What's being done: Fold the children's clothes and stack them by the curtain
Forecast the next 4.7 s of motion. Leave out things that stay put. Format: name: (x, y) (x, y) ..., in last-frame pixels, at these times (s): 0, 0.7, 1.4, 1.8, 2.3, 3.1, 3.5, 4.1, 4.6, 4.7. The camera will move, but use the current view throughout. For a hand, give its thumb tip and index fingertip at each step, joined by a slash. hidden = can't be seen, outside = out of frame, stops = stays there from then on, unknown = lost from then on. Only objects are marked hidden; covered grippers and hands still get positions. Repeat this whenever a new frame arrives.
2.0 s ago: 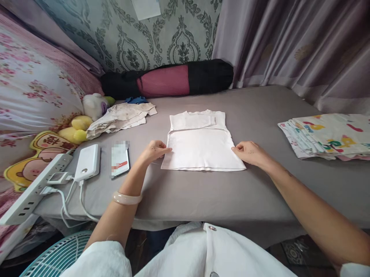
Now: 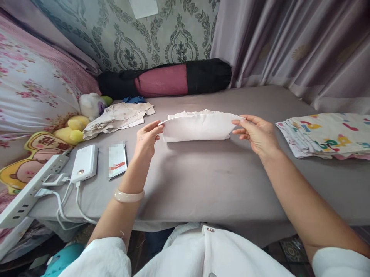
left hand: (165, 126)/(161, 121) (173, 110)/(172, 114) (176, 110)/(177, 113) (178, 113)/(177, 115) (182, 119)/(175, 115) (195, 121)/(195, 116) (189, 119)/(183, 116) (181, 117)/(177, 114) (195, 120)/(195, 115) (195, 120)/(195, 115)
right hand: (237, 118)/(239, 117) (221, 113)/(224, 106) (221, 109)/(220, 107) (221, 111)/(218, 108) (223, 111)/(223, 109) (197, 122)/(195, 116) (205, 120)/(207, 114) (211, 118)/(215, 112) (197, 121)/(195, 115) (197, 122)/(196, 115)

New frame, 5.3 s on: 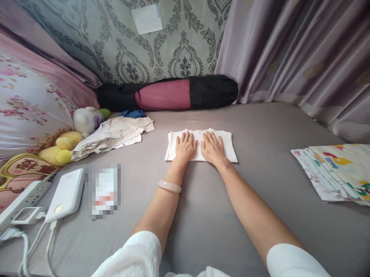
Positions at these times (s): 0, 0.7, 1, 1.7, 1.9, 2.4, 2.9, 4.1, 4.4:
left hand: (197, 141)/(193, 135) (192, 140)/(186, 134) (190, 139)/(183, 133) (184, 139)/(177, 135) (184, 140)/(176, 136) (178, 141)/(172, 136) (185, 139)/(177, 135) (191, 140)/(188, 135) (171, 131)/(176, 131)
right hand: (203, 142)/(203, 134) (206, 142)/(207, 134) (208, 140)/(210, 133) (214, 140)/(218, 133) (214, 141)/(218, 135) (221, 140)/(227, 134) (214, 139)/(219, 132) (207, 141)/(211, 134) (195, 139)/(200, 132)

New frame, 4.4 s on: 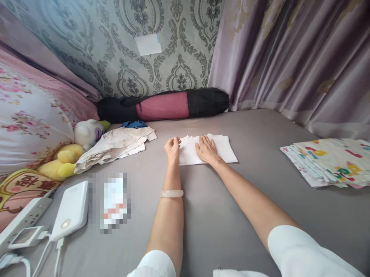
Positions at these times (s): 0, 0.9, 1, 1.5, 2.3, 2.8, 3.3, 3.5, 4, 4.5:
left hand: (175, 138)/(179, 138) (157, 141)/(163, 140) (157, 140)/(163, 140) (156, 140)/(161, 140) (151, 140)/(157, 139) (182, 141)/(182, 136) (193, 148)/(194, 143) (194, 148)/(195, 143) (192, 147)/(190, 142) (189, 145)/(184, 143)
right hand: (197, 144)/(200, 138) (189, 145)/(193, 139) unknown

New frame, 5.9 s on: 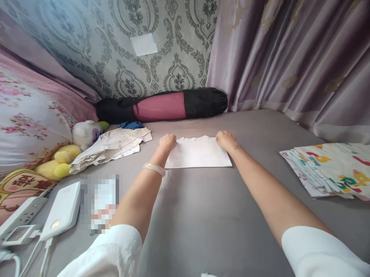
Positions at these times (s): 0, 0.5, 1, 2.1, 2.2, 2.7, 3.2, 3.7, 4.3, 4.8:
small white child's shirt: (197, 152) (197, 153) (196, 152) (199, 135) (199, 137) (201, 159) (200, 165) stops
right hand: (221, 140)/(216, 140) (221, 143)/(215, 139) (220, 142)/(215, 137) (233, 126)/(230, 122) (234, 129)/(231, 125) (239, 159)/(233, 158) (239, 174)/(231, 172) (239, 175)/(233, 179) (200, 161)/(196, 150) (206, 157)/(205, 149)

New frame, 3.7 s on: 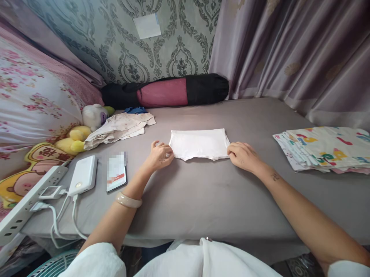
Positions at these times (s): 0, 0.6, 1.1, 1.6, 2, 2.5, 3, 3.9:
left hand: (172, 154)/(172, 157) (197, 139)/(197, 133) (192, 138)/(190, 134) (180, 137)/(179, 134) (196, 138)/(195, 132) (196, 140)/(195, 135) (196, 140)/(193, 134) (188, 137)/(182, 133)
right hand: (234, 153)/(229, 157) (200, 142)/(197, 133) (205, 139)/(205, 133) (218, 135)/(222, 131) (201, 140)/(198, 132) (200, 141)/(198, 134) unknown

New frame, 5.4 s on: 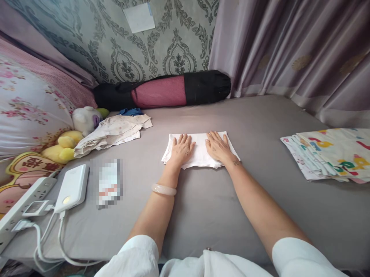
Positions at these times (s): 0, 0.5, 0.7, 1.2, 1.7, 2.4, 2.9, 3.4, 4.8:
left hand: (193, 143)/(191, 137) (196, 146)/(197, 141) (194, 143)/(196, 139) (162, 128)/(170, 132) (151, 131)/(158, 132) (148, 132)/(155, 132) (179, 137)/(182, 133) (184, 143)/(188, 136) (179, 141)/(178, 136)
right hand: (208, 140)/(208, 134) (200, 146)/(200, 138) (200, 145)/(200, 137) (190, 146)/(192, 138) (180, 148)/(182, 139) (165, 147)/(167, 139) (185, 142)/(188, 135) (192, 142)/(195, 135) (213, 143)/(213, 137)

